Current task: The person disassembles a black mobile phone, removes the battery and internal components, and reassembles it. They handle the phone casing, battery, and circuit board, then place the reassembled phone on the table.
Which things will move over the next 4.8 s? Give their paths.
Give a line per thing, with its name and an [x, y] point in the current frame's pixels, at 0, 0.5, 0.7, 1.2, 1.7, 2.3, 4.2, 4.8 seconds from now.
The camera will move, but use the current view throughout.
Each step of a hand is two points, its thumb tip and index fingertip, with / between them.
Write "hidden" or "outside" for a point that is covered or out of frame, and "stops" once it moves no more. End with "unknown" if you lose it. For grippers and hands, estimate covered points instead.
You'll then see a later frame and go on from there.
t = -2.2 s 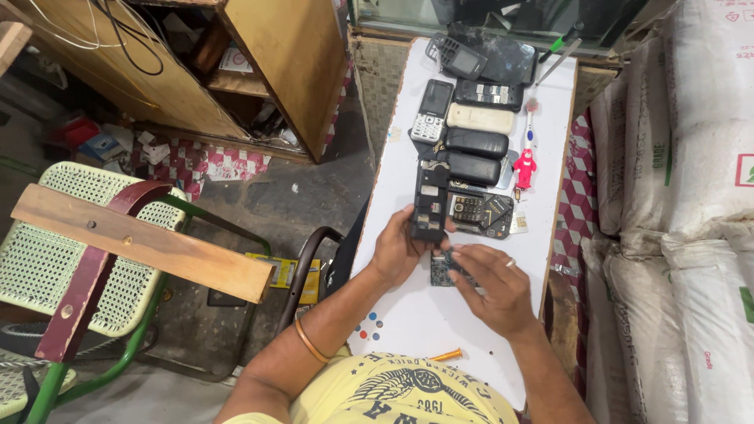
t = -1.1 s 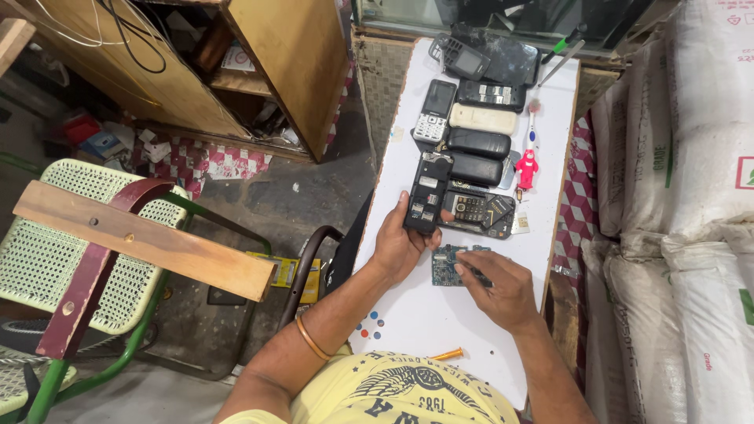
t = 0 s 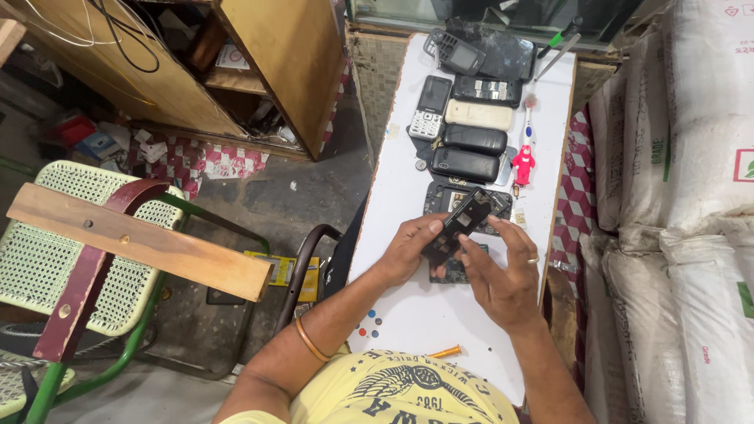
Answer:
black phone body with open back: [458, 227] [459, 238] [459, 244] [448, 208] [455, 218] [456, 220] [419, 192] [432, 200]
left hand: [435, 222]/[461, 220] [440, 228]/[460, 236] [445, 233]/[463, 240] [424, 202]/[454, 204] [440, 224]/[461, 208] [442, 228]/[462, 210] [394, 191]/[427, 204] [409, 198]/[440, 192]
right hand: [463, 259]/[461, 239] [460, 263]/[452, 252] [459, 264]/[459, 255] [461, 261]/[465, 254] [454, 265]/[464, 243] [457, 262]/[474, 231] unknown

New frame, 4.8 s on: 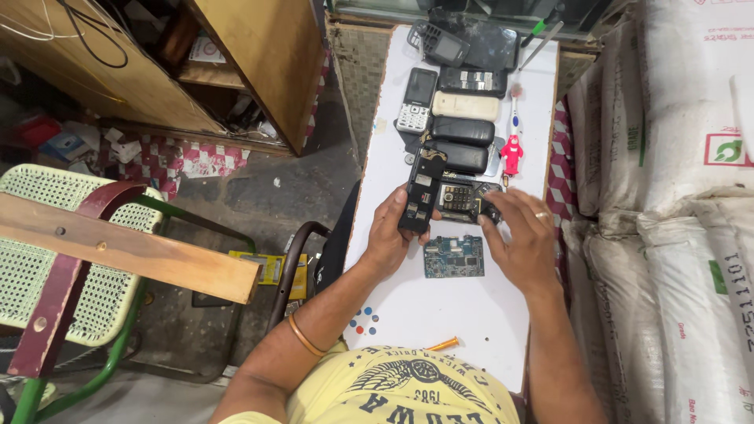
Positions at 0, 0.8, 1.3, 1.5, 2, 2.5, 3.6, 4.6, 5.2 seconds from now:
black phone body with open back: [422, 191] [416, 188] [416, 189] [416, 189] [416, 188] [416, 187] [469, 227] [469, 226] [476, 241]
small black and gold phone screen cover: [487, 204] [478, 205] [488, 204] [478, 203] [451, 206] [451, 201] [458, 190] stops
left hand: [399, 190]/[429, 182] [391, 187]/[423, 182] [392, 188]/[423, 183] [393, 188]/[423, 183] [392, 187]/[421, 182] [392, 188]/[422, 186] [451, 229]/[468, 226] [450, 228]/[463, 212] [458, 243]/[471, 225]
right hand: [481, 217]/[489, 195] [475, 217]/[484, 189] [484, 214]/[494, 180] [480, 216]/[478, 180] [439, 219]/[458, 181] [459, 211]/[451, 183] [491, 227]/[497, 191] [490, 235]/[507, 189] [514, 220]/[509, 207]

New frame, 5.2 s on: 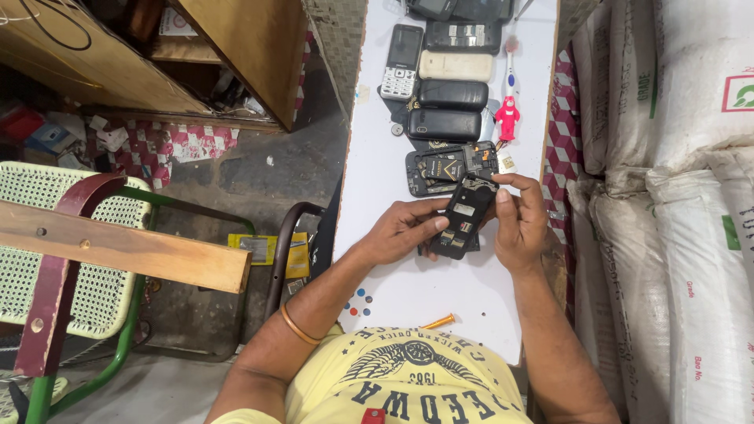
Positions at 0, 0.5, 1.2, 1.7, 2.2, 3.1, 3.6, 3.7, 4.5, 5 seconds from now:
black phone body with open back: [462, 218] [439, 183] [449, 173] [440, 177] [433, 192] [429, 211] [435, 218] [434, 219] [428, 225] [433, 226]
left hand: [443, 221]/[457, 201] [422, 191]/[432, 171] [435, 221]/[428, 170] [430, 217]/[428, 177] [406, 186]/[416, 178] [416, 189]/[427, 178] [420, 194]/[435, 183] [422, 195]/[435, 185] [425, 201]/[430, 199] [431, 204]/[436, 195]
right hand: [502, 194]/[496, 179] [460, 225]/[477, 166] [469, 205]/[477, 168] [458, 214]/[468, 174] [456, 224]/[457, 190] [450, 222]/[457, 174] [453, 217]/[457, 174] [452, 219]/[456, 175] [443, 227]/[447, 184] [449, 222]/[453, 184]

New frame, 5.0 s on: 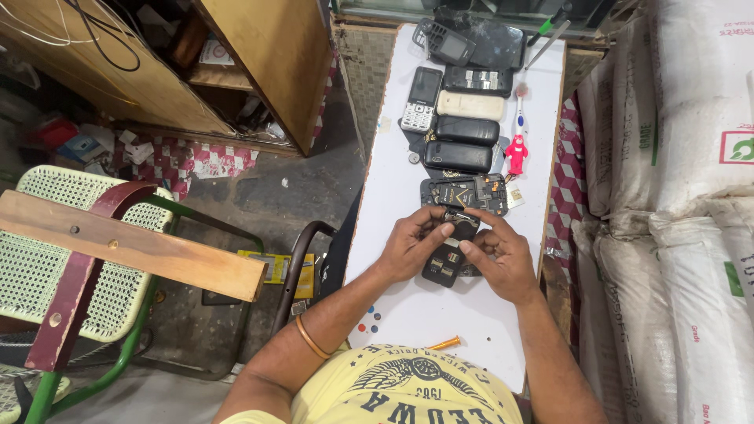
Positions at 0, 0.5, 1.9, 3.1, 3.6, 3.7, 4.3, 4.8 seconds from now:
black phone body with open back: [449, 249] [447, 245] [461, 224] [457, 211] [470, 205] [470, 205] [474, 213] [472, 214]
left hand: [448, 228]/[453, 220] [441, 220]/[449, 217] [443, 225]/[450, 208] [451, 233]/[437, 184] [454, 238]/[452, 194] [455, 241]/[453, 195] [454, 250]/[457, 207] [453, 248]/[452, 205]
right hand: [464, 246]/[469, 211] [455, 255]/[456, 222] [476, 240]/[477, 208] [471, 242]/[473, 213] [475, 233]/[496, 192] [473, 233]/[504, 191] [465, 236]/[468, 229] [465, 239]/[464, 230]

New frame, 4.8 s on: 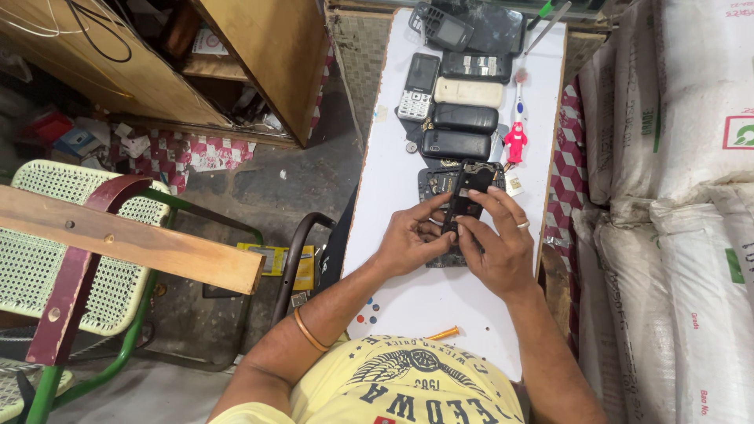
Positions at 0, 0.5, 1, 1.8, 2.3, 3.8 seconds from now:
black phone body with open back: [469, 201] [469, 200] [473, 205] [451, 179] [454, 183] [459, 192]
left hand: [450, 236]/[449, 193] [452, 237]/[451, 194] [455, 240]/[457, 199] [443, 215]/[436, 181] [445, 219]/[439, 183] [446, 215]/[445, 187]
right hand: [462, 226]/[461, 218] [477, 216]/[500, 181] [486, 213]/[504, 180] [471, 217]/[474, 199] [463, 217]/[463, 194] [466, 227]/[483, 184]

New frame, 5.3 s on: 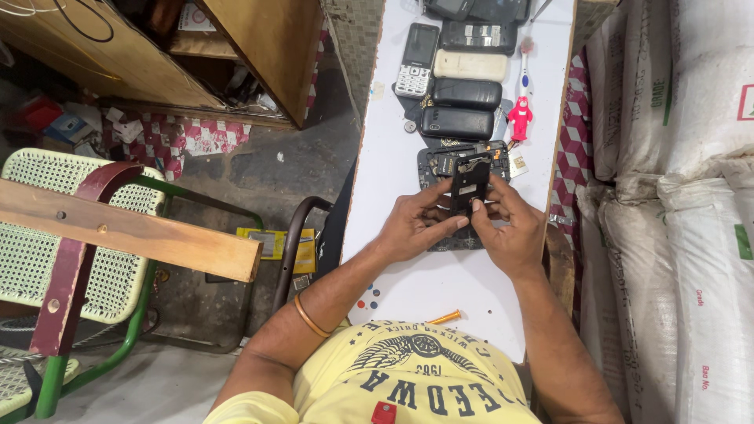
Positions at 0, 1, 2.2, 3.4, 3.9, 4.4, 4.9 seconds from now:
black phone body with open back: [469, 187] [465, 189] [452, 192] [446, 202] [455, 196] [472, 176] [468, 180]
left hand: [461, 221]/[458, 176] [455, 213]/[454, 171] [434, 186]/[438, 163] [431, 183]/[443, 168] [439, 191]/[444, 165] [444, 196]/[453, 178] [444, 196]/[451, 185]
right hand: [477, 202]/[487, 172] [472, 208]/[483, 176] [465, 222]/[475, 176] [460, 229]/[468, 181] [469, 222]/[478, 175] [479, 206]/[498, 160] [477, 208]/[493, 164]

